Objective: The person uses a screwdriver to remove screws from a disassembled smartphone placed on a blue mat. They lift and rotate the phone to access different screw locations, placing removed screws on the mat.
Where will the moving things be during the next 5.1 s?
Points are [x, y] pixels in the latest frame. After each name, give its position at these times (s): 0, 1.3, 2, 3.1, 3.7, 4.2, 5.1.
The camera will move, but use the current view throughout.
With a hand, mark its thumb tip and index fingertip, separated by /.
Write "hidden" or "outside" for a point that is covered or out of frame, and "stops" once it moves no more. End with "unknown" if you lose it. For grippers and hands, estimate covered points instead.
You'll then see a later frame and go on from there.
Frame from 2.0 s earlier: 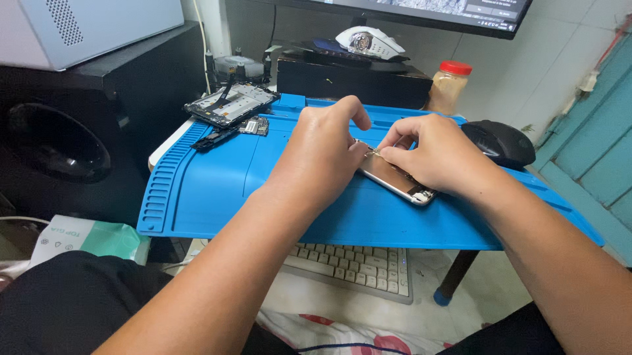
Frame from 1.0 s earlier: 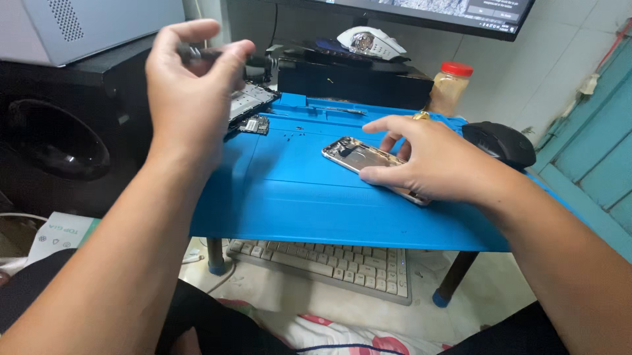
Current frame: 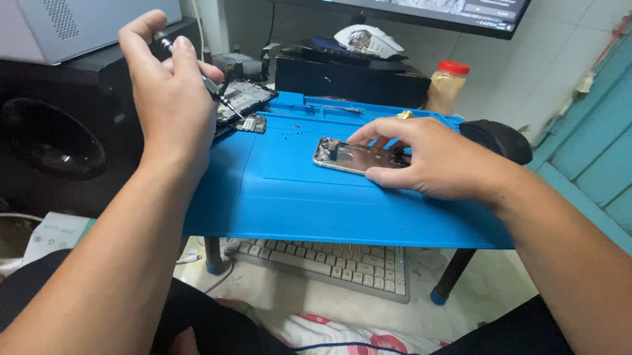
opened gold smartphone housing: [367, 160] [368, 162] [368, 162] [360, 161] [352, 166] [346, 168] [320, 166]
black precision screwdriver: [197, 75] [250, 96] [310, 110] [271, 103] [276, 109] [286, 112] [304, 115]
flat metal tweezers: [338, 108] [337, 89] [358, 139] [310, 117] [313, 121] [325, 126] [350, 132]
left hand: [180, 42]/[167, 21] [238, 60]/[230, 37] [353, 139]/[341, 130] [299, 124]/[293, 133] [301, 131]/[292, 139] [310, 133]/[301, 139] [320, 142]/[313, 137]
right hand: [370, 175]/[348, 148] [356, 100]/[357, 95] [370, 151]/[374, 125] [369, 178]/[355, 151] [330, 177]/[317, 164] [331, 178]/[313, 164] [338, 171]/[323, 168]

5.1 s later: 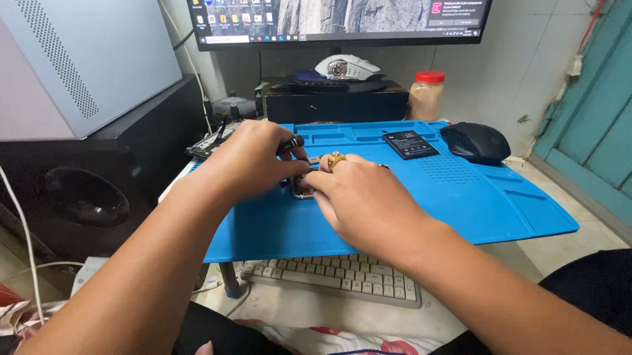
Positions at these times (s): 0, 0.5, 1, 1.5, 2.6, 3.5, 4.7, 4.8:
opened gold smartphone housing: [308, 188] [310, 189] [309, 190] [313, 190] [353, 175] [369, 179] [371, 170] [371, 169]
black precision screwdriver: [286, 147] [304, 150] [303, 152] [299, 152] [268, 146] [276, 138] [269, 117] [271, 118]
left hand: [304, 168]/[298, 164] [316, 171]/[317, 165] [315, 172]/[300, 172] [314, 169]/[313, 167] [292, 158]/[294, 172] [306, 154]/[316, 173] [283, 95]/[280, 117] [292, 99]/[285, 118]
right hand: [319, 192]/[308, 191] [318, 198]/[319, 192] [319, 193]/[316, 191] [320, 193]/[305, 185] [323, 191]/[322, 149] [328, 149]/[340, 159] [349, 144]/[354, 125] [350, 145]/[350, 126]

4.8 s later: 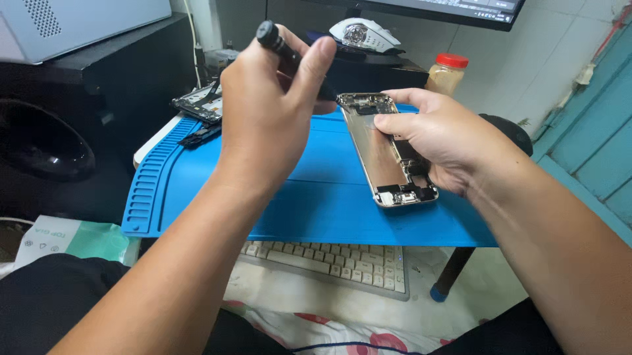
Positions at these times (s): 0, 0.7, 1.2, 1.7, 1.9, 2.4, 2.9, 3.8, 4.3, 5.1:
opened gold smartphone housing: [387, 150] [386, 147] [387, 143] [388, 141] [390, 140] [390, 144] [386, 143] [378, 146] [379, 148] [372, 143]
black precision screwdriver: [296, 65] [310, 76] [306, 76] [306, 74] [303, 71] [307, 74] [284, 68] [296, 79] [295, 79] [300, 86]
phone logic board: [397, 144] [397, 149] [398, 146] [401, 143] [402, 142] [403, 147] [403, 134] [393, 134] [394, 136] [389, 132]
left hand: [330, 42]/[312, 69] [347, 67]/[334, 90] [349, 68]/[337, 88] [344, 62]/[337, 82] [342, 60]/[335, 80] [345, 63]/[336, 83] [314, 57]/[307, 90] [318, 98]/[307, 107] [324, 96]/[310, 108] [334, 96]/[312, 108]
right hand: [375, 118]/[373, 97] [381, 113]/[378, 99] [383, 111]/[365, 103] [383, 108]/[354, 110] [384, 105]/[351, 104] [380, 113]/[374, 92] [374, 101]/[368, 74] [369, 106]/[356, 114] [375, 110]/[351, 112] [369, 109]/[348, 110]

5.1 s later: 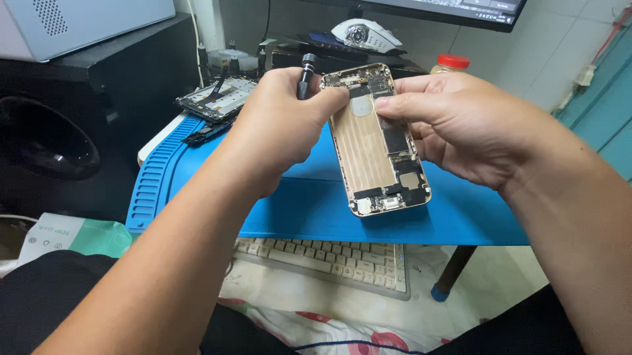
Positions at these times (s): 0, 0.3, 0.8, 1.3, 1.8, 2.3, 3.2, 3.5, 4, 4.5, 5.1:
opened gold smartphone housing: [375, 141] [375, 144] [390, 162] [393, 165] [388, 157] [391, 155] [392, 149] [393, 149] [394, 147] [396, 150] [401, 144]
black precision screwdriver: [305, 84] [308, 87] [330, 99] [341, 95] [338, 88] [340, 86] [343, 78] [346, 73] [356, 71] [334, 86] [333, 82]
phone logic board: [393, 130] [390, 134] [404, 147] [408, 149] [404, 146] [408, 143] [410, 137] [409, 137] [412, 138] [415, 136] [417, 129]
left hand: [338, 94]/[317, 106] [343, 93]/[330, 108] [360, 115]/[340, 124] [368, 116]/[349, 121] [367, 107]/[368, 109] [368, 104]/[359, 109] [368, 97]/[372, 97] [369, 97]/[375, 93] [378, 85]/[385, 78] [369, 102]/[367, 97] [365, 84]/[346, 105]
right hand: [373, 108]/[352, 108] [371, 111]/[350, 110] [385, 101]/[369, 110] [395, 99]/[381, 97] [394, 93]/[385, 91] [398, 91]/[378, 89] [398, 79]/[383, 86] [398, 80]/[381, 85] [404, 82]/[364, 86] [390, 84]/[365, 91] [389, 71]/[369, 83]

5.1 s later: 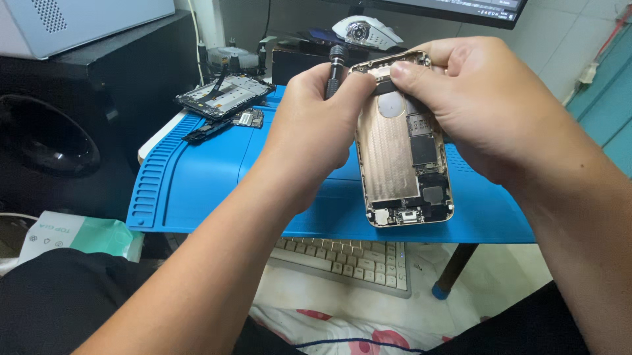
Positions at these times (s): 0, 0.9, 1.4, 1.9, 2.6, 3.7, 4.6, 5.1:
opened gold smartphone housing: [403, 141] [405, 142] [397, 147] [398, 151] [404, 148] [382, 155] [367, 157] [367, 157]
black precision screwdriver: [335, 79] [334, 77] [337, 76] [339, 77] [340, 78] [307, 105] [268, 75] [267, 67]
phone logic board: [420, 126] [419, 128] [416, 133] [417, 137] [424, 132] [381, 132] [348, 137] [389, 109]
left hand: [367, 81]/[348, 102] [361, 79]/[344, 104] [362, 83]/[346, 104] [365, 88]/[355, 106] [376, 83]/[373, 104] [330, 119]/[320, 136] [287, 86]/[275, 104] [293, 69]/[290, 88]
right hand: [392, 68]/[370, 80] [385, 72]/[372, 89] [380, 103]/[364, 80] [382, 108]/[368, 86] [387, 99]/[376, 85] [380, 135]/[346, 129] [368, 139]/[369, 148] [403, 95]/[401, 104]

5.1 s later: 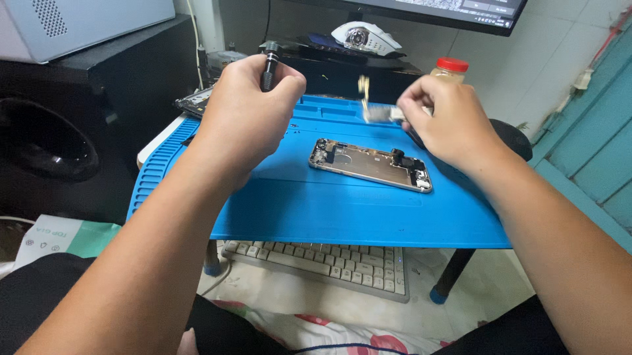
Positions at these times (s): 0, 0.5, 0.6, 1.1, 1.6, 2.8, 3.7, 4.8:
black precision screwdriver: [268, 73] [256, 74] [251, 71] [251, 76] [256, 79] [294, 87] [280, 89] [285, 92]
phone logic board: [387, 114] [419, 116] stops
left hand: [293, 76]/[289, 94] [274, 88]/[290, 85] [270, 81]/[285, 80] [268, 91]/[285, 82] [274, 95]/[291, 87] [292, 119]/[276, 99] [285, 121]/[262, 120] [286, 124]/[268, 114]
right hand: [401, 101]/[399, 110] [356, 137]/[358, 114] [336, 176]/[334, 137] [347, 180]/[319, 158] [347, 181]/[321, 163] [344, 178]/[325, 163] [346, 178]/[328, 167] [349, 180]/[329, 164]

